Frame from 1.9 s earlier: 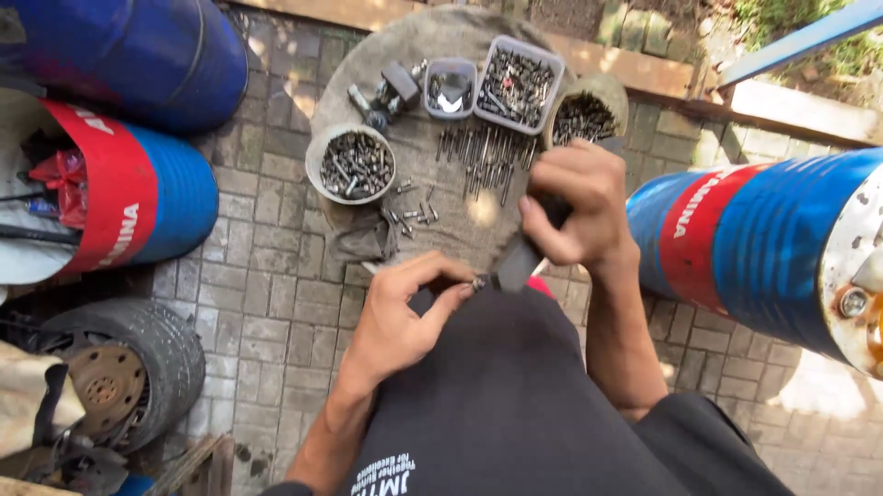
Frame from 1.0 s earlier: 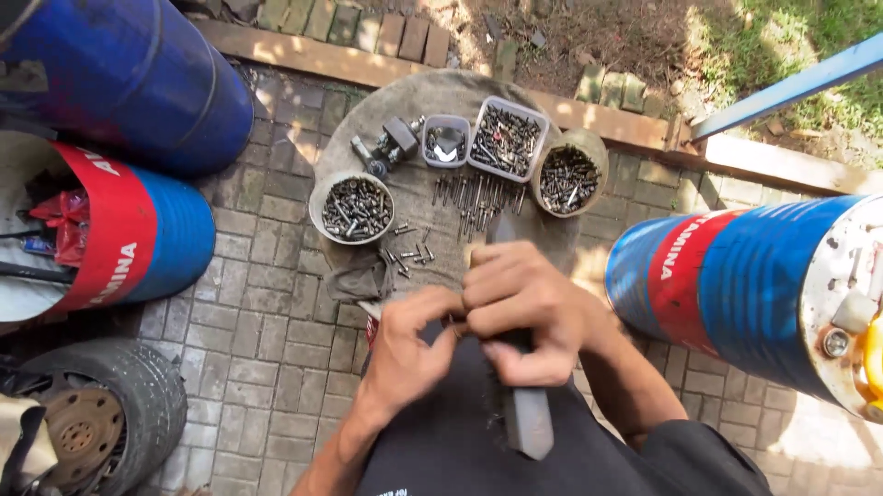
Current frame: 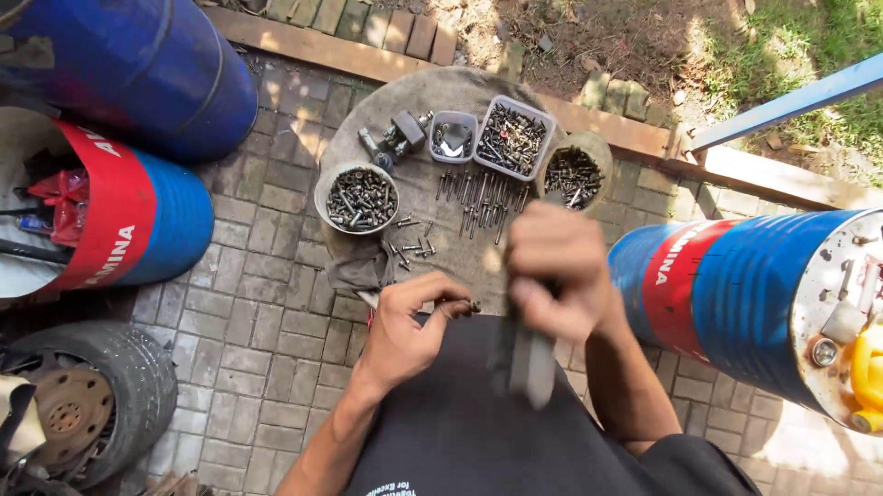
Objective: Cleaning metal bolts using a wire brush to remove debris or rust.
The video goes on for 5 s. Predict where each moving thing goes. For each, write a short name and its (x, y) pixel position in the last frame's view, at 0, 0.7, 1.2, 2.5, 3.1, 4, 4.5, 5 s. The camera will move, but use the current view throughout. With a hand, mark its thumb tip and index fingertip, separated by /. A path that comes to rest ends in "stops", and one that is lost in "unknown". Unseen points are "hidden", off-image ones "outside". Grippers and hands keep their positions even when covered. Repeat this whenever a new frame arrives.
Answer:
black wire brush: (538, 300) (563, 308) (558, 246) (555, 320) (564, 264) (553, 326) (612, 255) (587, 309)
long thin metal bolt: (470, 307) (489, 317) (493, 315) (478, 278) (492, 306) (482, 300) (493, 310) (499, 308)
left hand: (467, 296)/(474, 309) (484, 307)/(493, 319) (492, 306)/(498, 328) (489, 285)/(480, 270) (501, 308)/(500, 299) (476, 313)/(489, 293) (475, 309)/(487, 298) (487, 294)/(493, 302)
right hand: (506, 287)/(527, 296) (537, 284)/(556, 297) (537, 222)/(554, 242) (516, 324)/(547, 330) (516, 275)/(546, 286) (518, 351)/(557, 340) (556, 278)/(607, 258) (551, 284)/(542, 294)

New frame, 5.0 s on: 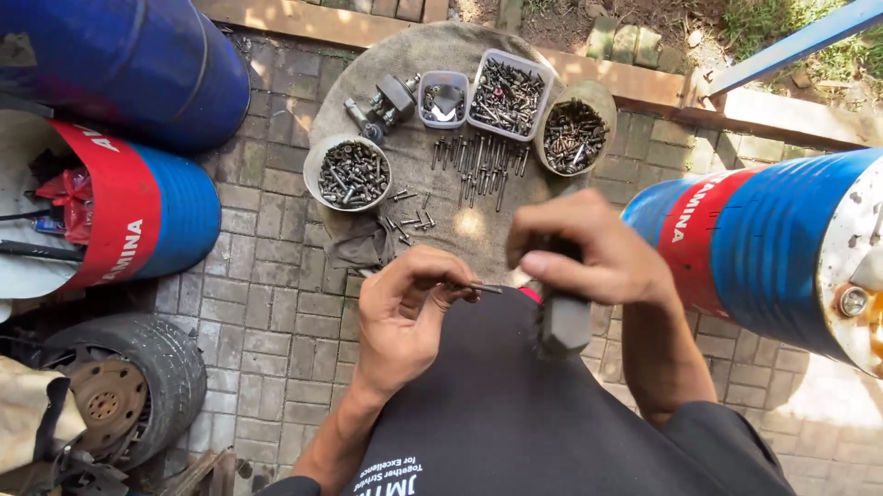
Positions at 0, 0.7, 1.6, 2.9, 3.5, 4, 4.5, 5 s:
black wire brush: (566, 282) (563, 269) (524, 263) (543, 211) (547, 242) (515, 335) (537, 272) (516, 300)
long thin metal bolt: (476, 287) (475, 270) (468, 276) (462, 279) (463, 299) (452, 291) (466, 314) (464, 304)
left hand: (464, 274)/(469, 281) (474, 265)/(474, 257) (467, 274)/(475, 270) (456, 270)/(461, 268) (464, 292)/(469, 291) (453, 291)/(457, 288) (465, 310)/(469, 307) (462, 301)/(471, 300)
right hand: (524, 259)/(521, 270) (522, 255)/(535, 269) (478, 273)/(492, 281) (502, 191)/(543, 212) (504, 234)/(534, 252) (469, 339)/(505, 348) (491, 272)/(531, 285) (469, 312)/(478, 323)

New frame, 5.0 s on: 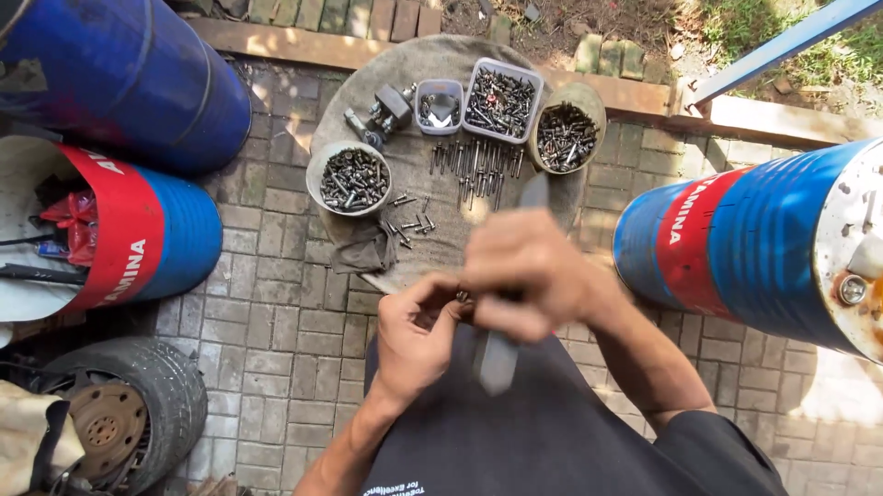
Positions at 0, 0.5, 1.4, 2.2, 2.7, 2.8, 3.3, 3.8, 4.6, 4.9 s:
black wire brush: (515, 287) (528, 277) (483, 262) (487, 243) stops
long thin metal bolt: (465, 296) (464, 293) (366, 264) (318, 285) (375, 266) (383, 267) (413, 285) (407, 255) (448, 292) (443, 292)
dirty grey rag: (363, 251) (363, 251) (363, 251) (348, 254) (388, 267) (396, 266) (425, 282) (440, 254) (467, 297) (465, 290)
left hand: (462, 293)/(471, 292) (457, 287)/(465, 287) (362, 261)/(364, 247) (310, 287)/(306, 279) (375, 258)/(377, 263) (385, 259)/(387, 263) (402, 265)/(412, 310) (393, 254)/(397, 251) (452, 293)/(453, 300) (441, 294)/(443, 293)
right hand: (470, 294)/(479, 305) (482, 276)/(528, 285) (456, 248)/(479, 261) (371, 263)/(383, 257) (384, 275)/(390, 259) (389, 270)/(392, 258) (415, 283)/(417, 280) (441, 264)/(442, 253) (460, 281)/(448, 275) (451, 275)/(452, 275)

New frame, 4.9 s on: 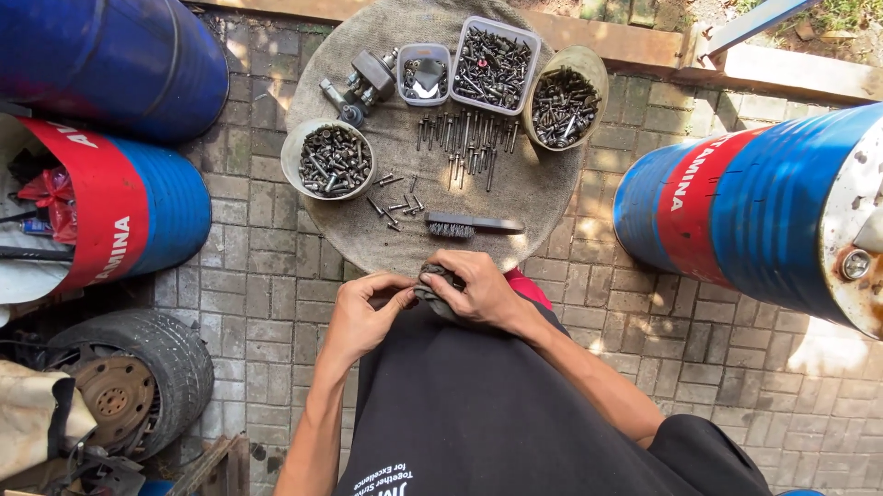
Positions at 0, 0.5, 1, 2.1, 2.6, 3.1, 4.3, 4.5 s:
long thin metal bolt: (418, 289) (329, 272) (424, 252) (506, 174) (505, 171) (507, 167) (506, 168) (497, 167)
dirty grey rag: (440, 289) (373, 247) (367, 227) stops
left hand: (416, 292)/(418, 289) (336, 281)/(336, 277) (426, 253)/(419, 253) (396, 248)/(352, 209) stops
right hand: (425, 274)/(427, 273) (377, 245)/(366, 216) (429, 252)/(430, 247) (501, 170)/(501, 172) stops

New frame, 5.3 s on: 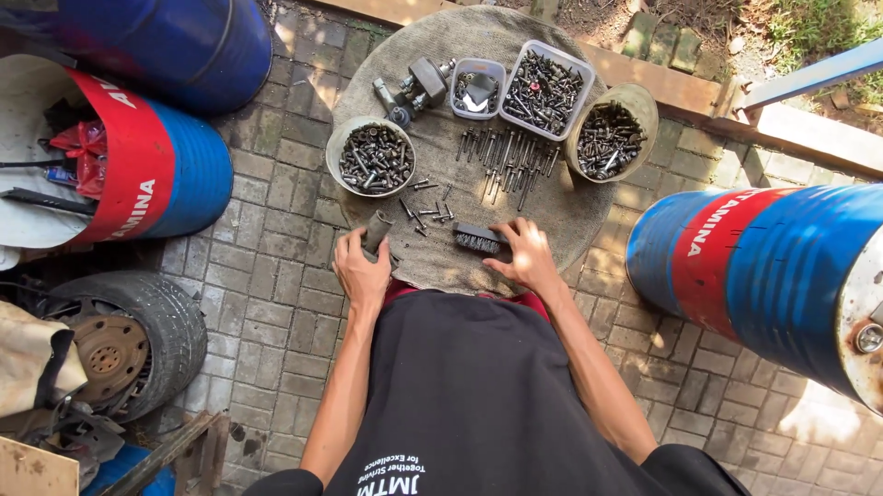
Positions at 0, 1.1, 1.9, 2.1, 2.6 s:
black wire brush: (497, 242) (510, 249) (555, 276) (547, 307) (563, 251)
short metal bolt: (421, 231) (416, 226) (482, 281) (495, 289) (498, 318)
left hand: (389, 241)/(369, 228) (424, 235)/(417, 225) (482, 279)/(487, 281) (488, 282)/(498, 291) (494, 312)/(502, 321)
right hand: (485, 263)/(491, 229) (496, 255)/(497, 241) (554, 251)/(547, 264) (524, 309)/(538, 305) (530, 259)/(546, 262)

